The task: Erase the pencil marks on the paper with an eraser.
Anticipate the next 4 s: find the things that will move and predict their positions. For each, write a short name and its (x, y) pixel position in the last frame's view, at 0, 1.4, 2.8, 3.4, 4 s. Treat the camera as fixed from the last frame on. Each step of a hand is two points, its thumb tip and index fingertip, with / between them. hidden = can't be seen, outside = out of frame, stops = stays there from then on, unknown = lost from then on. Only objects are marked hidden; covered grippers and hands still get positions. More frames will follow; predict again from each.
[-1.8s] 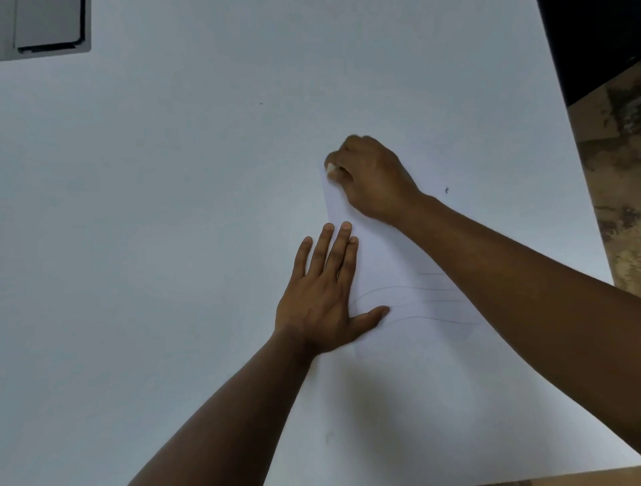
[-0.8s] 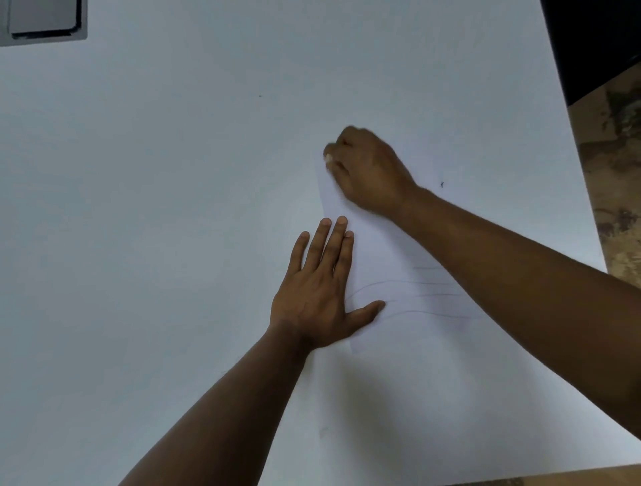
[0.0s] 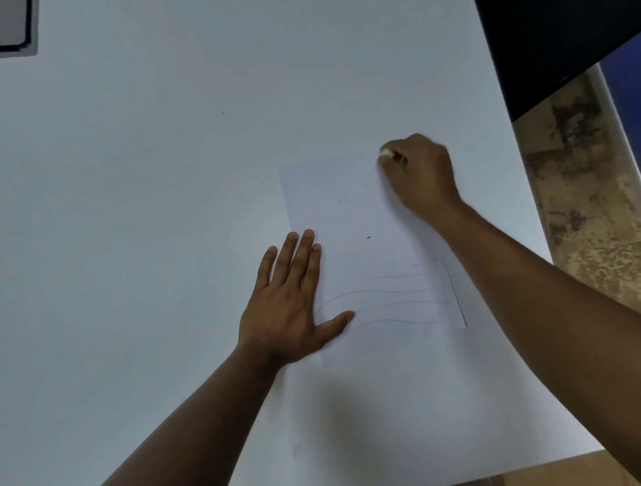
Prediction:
small white eraser: (387, 153) (337, 152) (330, 174) (388, 170) (406, 243)
left hand: (347, 304)/(310, 241) (347, 305)/(313, 242) (327, 220)/(308, 169) stops
right hand: (388, 155)/(385, 159) (342, 152)/(341, 156) (336, 174)/(336, 177) (391, 170)/(390, 177) (429, 249)/(411, 243)

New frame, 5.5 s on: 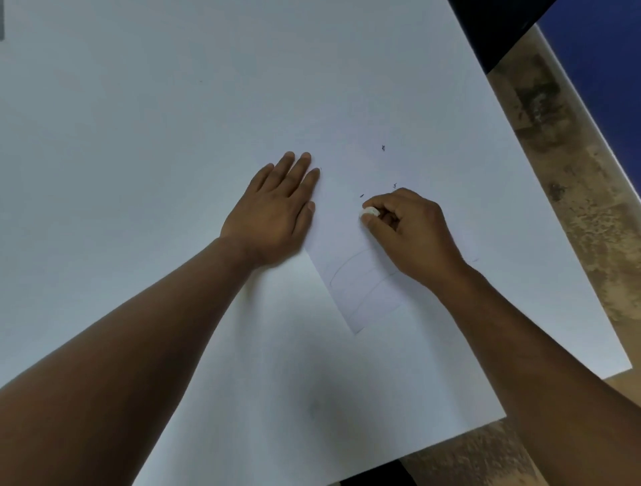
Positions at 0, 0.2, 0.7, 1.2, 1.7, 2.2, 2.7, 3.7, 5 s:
small white eraser: (371, 211) (334, 205) (321, 223) (319, 229) (350, 248) (321, 208) (325, 235) (314, 277) (353, 209)
white paper sheet with pencil lines: (363, 210) (361, 210) (366, 210) (366, 210) (364, 212) (340, 183) (342, 190) (339, 194) (343, 188)
left hand: (309, 200)/(312, 164) (309, 201)/(311, 167) (309, 199)/(310, 166) (308, 199)/(310, 164) (306, 200)/(310, 165) (302, 195)/(302, 158) (300, 197)/(303, 160) (298, 195)/(299, 160) (329, 214)/(315, 162)
right hand: (369, 213)/(365, 210) (341, 204)/(333, 200) (320, 217)/(322, 218) (319, 227)/(322, 230) (351, 250)/(347, 253) (321, 209)/(322, 209) (322, 234)/(323, 235) (324, 275)/(327, 281) (356, 209)/(360, 214)

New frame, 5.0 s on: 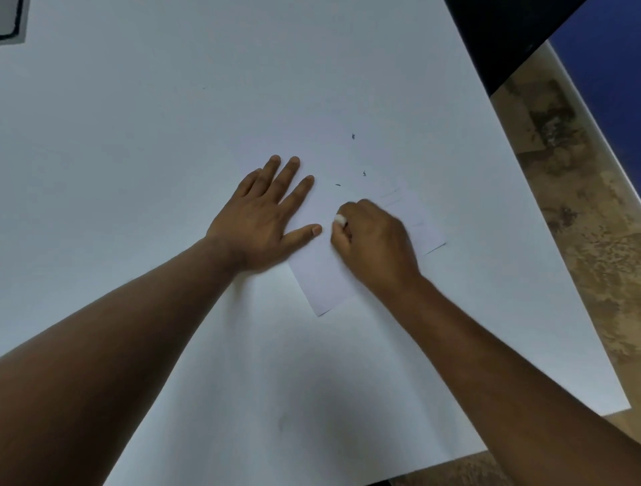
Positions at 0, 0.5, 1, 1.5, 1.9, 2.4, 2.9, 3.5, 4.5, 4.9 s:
small white eraser: (340, 219) (361, 206) (347, 203) (387, 176) (407, 164) (375, 154) (342, 175) (322, 192) (348, 204) (372, 201)
white paper sheet with pencil lines: (333, 198) (333, 199) (333, 198) (334, 199) (333, 197) (333, 196) (330, 197) (329, 198) (326, 185) (327, 185)
left hand: (316, 223)/(307, 171) (317, 222)/(308, 169) (317, 222)/(307, 170) (316, 223)/(307, 170) (316, 222)/(303, 168) (315, 222)/(304, 170) (318, 225)/(296, 164) (318, 225)/(294, 165) (324, 249)/(307, 172) (324, 251)/(307, 173)
right hand: (343, 220)/(348, 225) (366, 203)/(366, 208) (354, 201)/(353, 203) (390, 173)/(393, 185) (415, 161)/(416, 170) (379, 152)/(385, 169) (337, 175)/(333, 174) (326, 194)/(318, 183) (347, 204)/(343, 201) (376, 204)/(374, 207)

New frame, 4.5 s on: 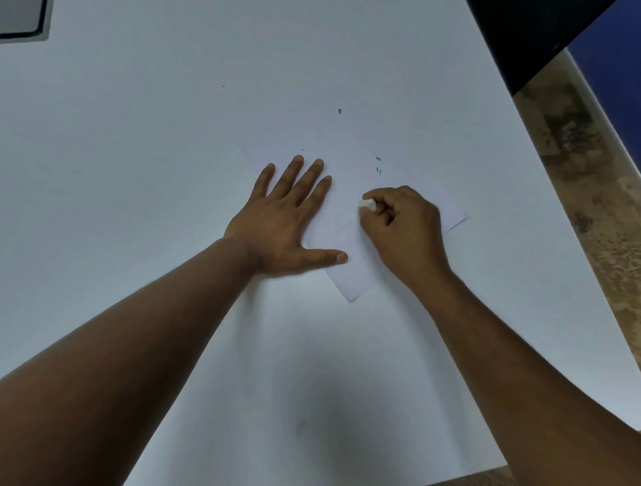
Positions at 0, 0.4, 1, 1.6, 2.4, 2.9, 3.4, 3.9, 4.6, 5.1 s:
small white eraser: (369, 204) (393, 201) (371, 210) (387, 213) (378, 206) (336, 232) (335, 218) (356, 222) (448, 180) (434, 158)
right hand: (368, 204)/(364, 201) (397, 205)/(394, 208) (373, 205)/(374, 208) (392, 211)/(389, 212) (383, 202)/(383, 208) (339, 228)/(338, 231) (339, 221)/(338, 219) (361, 222)/(362, 223) (453, 179)/(448, 186) (437, 155)/(433, 160)

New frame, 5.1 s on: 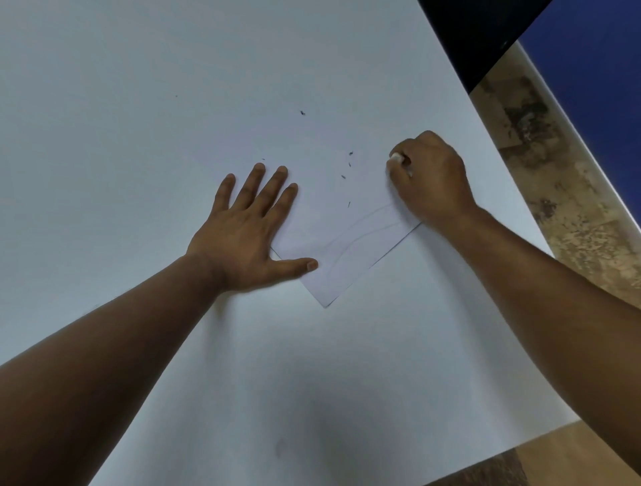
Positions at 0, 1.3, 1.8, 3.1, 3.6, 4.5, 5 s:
small white eraser: (397, 158) (336, 204) (330, 194) (290, 185) (312, 221) (304, 162) (343, 149)
white paper sheet with pencil lines: (319, 185) (313, 189) (318, 188) (319, 172) (325, 200) stops
left hand: (313, 256)/(292, 179) (313, 258)/(295, 180) (309, 245)/(276, 169) (311, 244)/(279, 171) (301, 229)/(278, 172) (310, 241)/(272, 166) (311, 242)/(278, 170)
right hand: (399, 155)/(396, 160) (333, 202)/(335, 204) (328, 191)/(325, 193) (287, 186)/(292, 185) (310, 221)/(306, 220) (305, 160)/(307, 164) (341, 146)/(341, 145)

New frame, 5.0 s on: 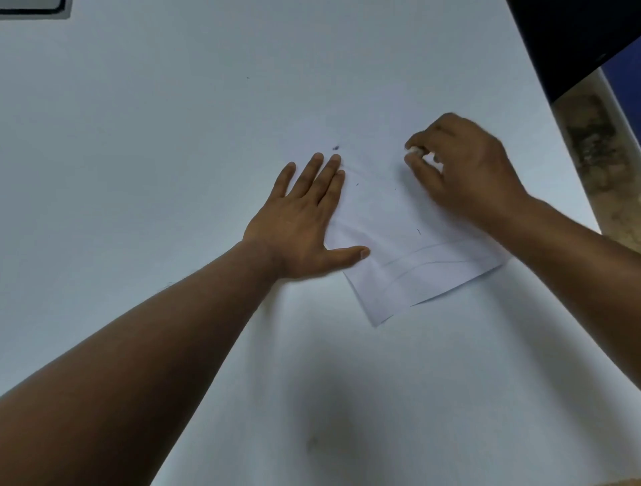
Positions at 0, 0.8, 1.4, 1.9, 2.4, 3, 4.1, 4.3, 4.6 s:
small white eraser: (415, 151) (428, 127) (410, 216) (392, 240) (458, 207) (433, 215) (431, 213) (468, 201) (360, 247)
white paper sheet with pencil lines: (389, 202) (387, 205) (386, 191) (384, 186) stops
left hand: (366, 243)/(339, 165) (366, 247)/(341, 167) (360, 246)/(353, 178) (388, 274)/(373, 198) (388, 274)/(370, 199) (388, 273)/(370, 197) (387, 272)/(369, 197) (388, 273)/(370, 197) (379, 269)/(363, 195)
right hand: (414, 149)/(412, 148) (431, 128)/(429, 135) (404, 218)/(400, 208) (391, 238)/(390, 248) (464, 203)/(456, 211) (438, 212)/(434, 211) (438, 211)/(435, 212) (470, 199)/(464, 205) (363, 249)/(363, 250)

